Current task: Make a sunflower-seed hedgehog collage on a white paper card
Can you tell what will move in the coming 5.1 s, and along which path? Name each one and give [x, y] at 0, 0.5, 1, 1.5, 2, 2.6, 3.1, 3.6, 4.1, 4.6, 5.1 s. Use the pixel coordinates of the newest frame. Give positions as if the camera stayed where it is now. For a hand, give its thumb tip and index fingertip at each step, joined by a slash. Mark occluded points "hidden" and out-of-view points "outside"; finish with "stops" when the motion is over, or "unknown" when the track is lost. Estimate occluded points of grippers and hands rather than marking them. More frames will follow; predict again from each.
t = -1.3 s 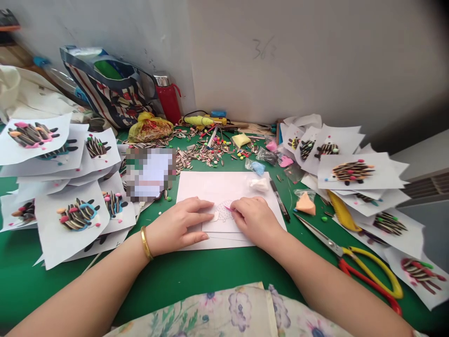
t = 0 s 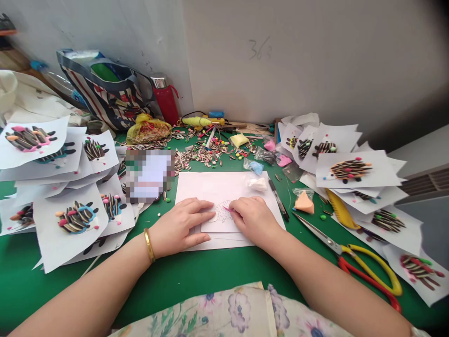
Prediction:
left hand: [208, 238]/[217, 216] [208, 237]/[219, 220] [207, 235]/[219, 218] [205, 234]/[215, 221] [206, 227]/[214, 220] [212, 223]/[214, 208] [214, 226]/[218, 205] [213, 217]/[218, 202] [212, 212]/[219, 199] [213, 212]/[219, 200] [215, 220]/[220, 202]

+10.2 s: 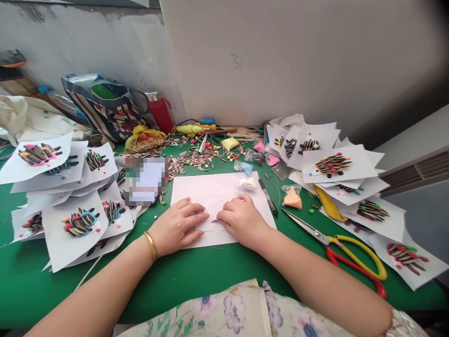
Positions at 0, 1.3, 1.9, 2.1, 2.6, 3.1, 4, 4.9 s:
pink clay strip: [214, 221] [216, 218] [225, 220] stops
small bag of black clay: [254, 157] [254, 157] [254, 157] [252, 155] [230, 182] [225, 197] [227, 203] [228, 207]
left hand: [201, 231]/[211, 218] [201, 232]/[212, 217] [205, 217]/[209, 199] [207, 202]/[210, 191] [204, 191]/[210, 184] [212, 201]/[213, 197] [218, 205]/[223, 201] [219, 206]/[221, 207]
right hand: [219, 218]/[220, 221] [222, 215]/[223, 218] [258, 172]/[257, 162] [256, 165]/[256, 154] [233, 187]/[229, 180] [229, 205]/[218, 190] [224, 207]/[224, 202] [224, 211]/[222, 206]

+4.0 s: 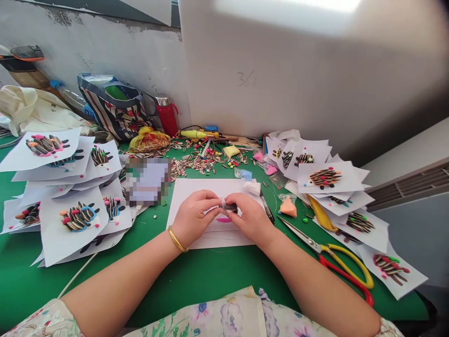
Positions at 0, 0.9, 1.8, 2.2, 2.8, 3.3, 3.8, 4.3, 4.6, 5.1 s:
small white card with hedgehog outline: [220, 225] [220, 225] [220, 225] [220, 225] [220, 225] [220, 225] [220, 225] [220, 225] [220, 225] [216, 216]
small bag of black clay: [229, 206] [229, 210] [229, 207] [229, 208] [227, 212] [236, 199] [242, 188] stops
left hand: [220, 207]/[225, 204] [221, 208]/[222, 209] [213, 200]/[211, 197] [217, 207]/[222, 204] [219, 208]/[220, 211] [213, 203]/[213, 203] [212, 201]/[210, 202] [209, 200]/[212, 198] [212, 202]/[206, 204] [208, 198]/[207, 202]
right hand: [226, 210]/[225, 204] [225, 214]/[223, 209] [228, 210]/[226, 204] [226, 211]/[224, 206] [225, 216]/[221, 211] [235, 204]/[231, 194] [242, 195]/[239, 181] [239, 199]/[232, 189] [238, 207]/[224, 201] [239, 207]/[224, 198]

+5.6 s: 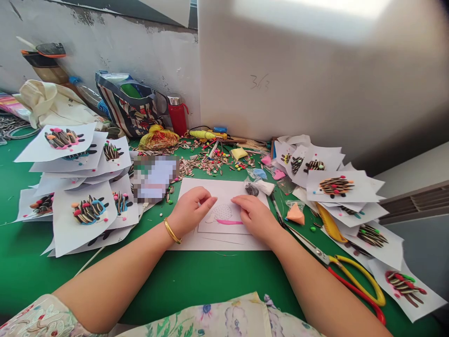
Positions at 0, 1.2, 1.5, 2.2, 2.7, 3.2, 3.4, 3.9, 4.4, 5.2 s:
left hand: [215, 198]/[209, 206] [212, 213]/[210, 215] [210, 214]/[212, 216] [211, 214]/[215, 215] [211, 214]/[213, 216] [211, 213]/[213, 216] [211, 214]/[212, 217] [207, 215]/[216, 217] [209, 215]/[217, 217] [213, 212]/[219, 205]

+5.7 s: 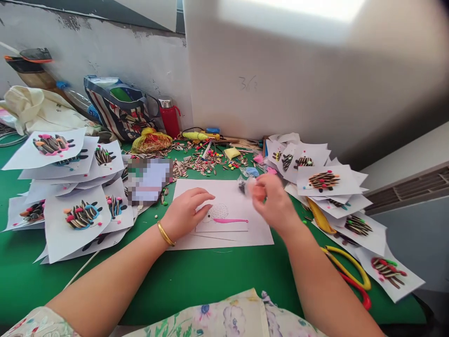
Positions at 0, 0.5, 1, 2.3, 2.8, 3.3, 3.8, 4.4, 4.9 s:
small bag of peach clay: [257, 192] [224, 206] [225, 209] [242, 198] [244, 191] [245, 186] [250, 191] stops
left hand: [210, 205]/[215, 200] [217, 208]/[219, 203] [219, 208]/[216, 210] [196, 187]/[194, 192] [197, 192]/[197, 192] [201, 193]/[198, 195] [210, 204]/[206, 208] [210, 204]/[205, 207] [206, 205]/[205, 208]
right hand: [258, 195]/[256, 185] [229, 211]/[220, 195] [229, 213]/[219, 198] [240, 202]/[233, 187] [245, 198]/[236, 187] [247, 194]/[241, 186] [236, 208]/[226, 207] [237, 207]/[225, 202] [237, 207]/[225, 202]

